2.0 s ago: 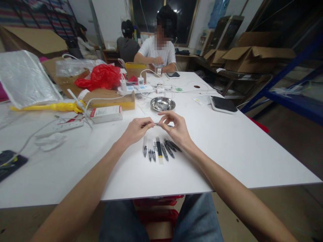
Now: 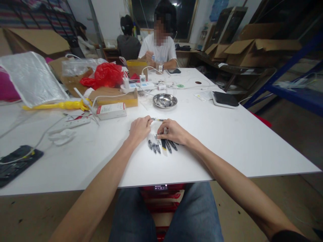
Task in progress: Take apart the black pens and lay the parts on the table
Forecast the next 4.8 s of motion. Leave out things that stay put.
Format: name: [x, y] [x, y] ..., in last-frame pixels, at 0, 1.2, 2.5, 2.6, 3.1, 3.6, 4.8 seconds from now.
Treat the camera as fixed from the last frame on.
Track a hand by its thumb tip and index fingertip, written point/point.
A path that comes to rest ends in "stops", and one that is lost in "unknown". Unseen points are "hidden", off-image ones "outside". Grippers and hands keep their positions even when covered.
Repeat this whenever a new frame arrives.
clear pen barrel with black grip: [147, 121] [147, 121] [145, 125] [144, 127] [146, 127] [147, 126] [150, 122]
black pen cap: [177, 139] [177, 139] [177, 139] [177, 139] [172, 122] [168, 119] [167, 120]
left hand: [150, 121]/[150, 123] [156, 120]/[157, 124] [159, 121]/[159, 121] [159, 122]/[160, 122] [160, 124]/[159, 128] [160, 124]/[160, 128] [158, 122]/[157, 122]
right hand: [157, 138]/[158, 136] [164, 117]/[166, 118] [170, 138]/[169, 127] [174, 144]/[173, 129] [174, 124]/[174, 125] [169, 116]/[168, 119] [165, 120]/[164, 121]

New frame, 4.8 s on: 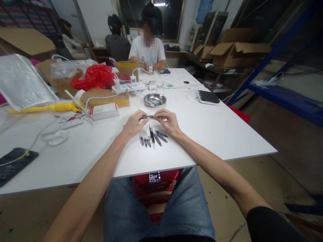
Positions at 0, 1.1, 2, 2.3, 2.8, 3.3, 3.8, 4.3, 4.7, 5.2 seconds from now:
clear pen barrel with black grip: [141, 120] [150, 113] [149, 117] [150, 119] [150, 120] [150, 119] [151, 118] [146, 120] stops
black pen cap: [155, 117] [159, 110] [157, 114] hidden hidden hidden hidden hidden hidden hidden
clear pen barrel with black grip: [141, 138] [141, 138] [141, 138] [141, 138] [141, 138] [141, 138] [141, 138] [141, 138] [140, 137] [138, 130]
black ink refill: hidden hidden hidden hidden [153, 135] [153, 135] [153, 135] [153, 135] [151, 136] [154, 125]
left hand: [148, 120]/[148, 119] [145, 114]/[147, 106] [147, 118]/[148, 120] [149, 119]/[150, 121] [150, 120]/[149, 122] [150, 120]/[148, 122] [143, 117]/[145, 116] [142, 128]/[138, 135] [143, 126]/[139, 133] [140, 122]/[137, 128]
right hand: [154, 117]/[153, 118] [162, 111]/[161, 112] [160, 113]/[157, 116] [156, 119]/[157, 121] [158, 116]/[160, 123] [157, 116]/[160, 124] [159, 118]/[159, 117] [148, 126]/[152, 129] [148, 124]/[150, 126] [153, 117]/[155, 121]

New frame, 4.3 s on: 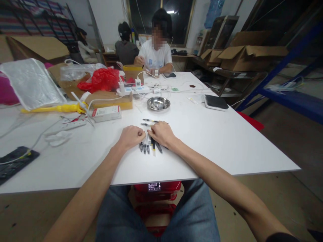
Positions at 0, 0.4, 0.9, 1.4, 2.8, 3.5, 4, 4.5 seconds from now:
clear pen barrel with black grip: [141, 145] [140, 143] [138, 135] [144, 121] [147, 126] [142, 126] [137, 131] [139, 129]
black ink refill: [153, 145] [151, 143] [154, 131] [165, 122] [154, 129] hidden hidden hidden
left hand: [143, 133]/[138, 140] [145, 131]/[139, 138] [142, 127]/[138, 133] [150, 119]/[149, 120] [152, 123]/[152, 126] [145, 123]/[147, 123] stops
right hand: [149, 131]/[154, 134] [150, 129]/[152, 130] [155, 122]/[157, 126] [163, 115]/[164, 119] [151, 121]/[154, 130] [149, 139]/[150, 137] [147, 138]/[149, 136] [147, 135]/[149, 135]

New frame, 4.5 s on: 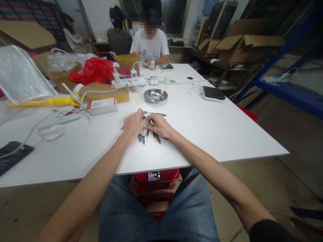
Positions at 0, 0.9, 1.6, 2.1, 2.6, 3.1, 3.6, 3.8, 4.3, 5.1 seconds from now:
black pen cap: [162, 130] [162, 130] [162, 130] [162, 130] [162, 130] [162, 130] [159, 127] [158, 112] [159, 112] [159, 115]
left hand: [141, 115]/[143, 115] [144, 116]/[148, 117] [146, 116]/[149, 118] [152, 117]/[153, 119] [148, 115]/[149, 116] [145, 117]/[147, 118] [147, 118]/[149, 120] [149, 119]/[151, 121] [150, 117]/[152, 118] [151, 117]/[152, 118]
right hand: [145, 126]/[148, 126] [153, 112]/[152, 113] [151, 115]/[150, 115] [150, 112]/[154, 116] [158, 108]/[156, 115] [163, 124]/[159, 125] [159, 124]/[159, 126] [157, 111]/[157, 113] [157, 109]/[155, 114] [158, 112]/[156, 112]

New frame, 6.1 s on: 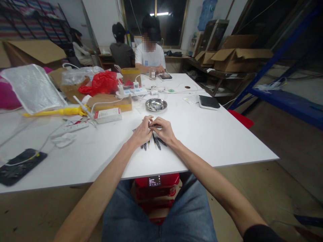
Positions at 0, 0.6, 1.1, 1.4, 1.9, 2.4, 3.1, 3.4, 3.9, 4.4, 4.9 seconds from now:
clear pen barrel with black grip: [144, 128] [151, 121] [151, 120] [152, 120] [151, 121] stops
left hand: [150, 129]/[153, 118] [149, 125]/[151, 110] [121, 125]/[129, 118] [120, 124]/[125, 121] [140, 121]/[139, 123] [145, 123]/[144, 124] [147, 124]/[148, 124] [149, 124]/[151, 124] [151, 125]/[152, 125] [151, 125]/[150, 125] [148, 124]/[147, 125]
right hand: [150, 127]/[150, 127] [155, 117]/[156, 121] [158, 117]/[158, 122] [159, 116]/[160, 121] [160, 117]/[160, 120] [157, 120]/[157, 121] [150, 122]/[150, 123] [151, 120]/[154, 128] [152, 121]/[153, 126] [155, 123]/[155, 125] [154, 125]/[153, 124]

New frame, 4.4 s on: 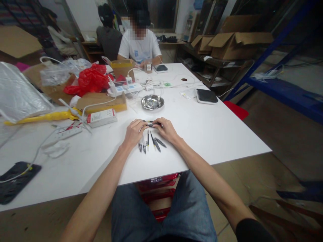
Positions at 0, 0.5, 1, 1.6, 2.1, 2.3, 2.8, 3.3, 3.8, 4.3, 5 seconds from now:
clear pen barrel with black grip: [149, 124] [152, 125] [150, 129] [149, 128] [148, 131] [148, 131] [146, 129] stops
clear pen barrel with black grip: [140, 146] [140, 146] [140, 146] [140, 146] [140, 146] [140, 146] [140, 146] [137, 144] [136, 144] [141, 128] [143, 123]
black ink refill: [152, 139] [152, 139] [152, 139] [152, 139] [152, 139] [152, 139] [152, 139] [148, 138] [154, 132] [156, 121] [154, 119]
left hand: [148, 126]/[148, 127] [146, 125]/[145, 127] [145, 125]/[145, 123] [145, 125]/[145, 126] [145, 127]/[145, 127] [145, 128]/[145, 127] [138, 133]/[137, 135] [139, 132]/[137, 136] [138, 134]/[136, 138] [142, 128]/[141, 128] [148, 123]/[149, 124]
right hand: [153, 125]/[153, 126] [152, 126]/[151, 125] [156, 121]/[154, 125] [154, 125]/[155, 128] [155, 130]/[156, 129] [156, 129]/[156, 128] [153, 129]/[155, 132] [151, 134]/[154, 134] [153, 126]/[154, 128] [158, 115]/[160, 116] [163, 112]/[164, 113]

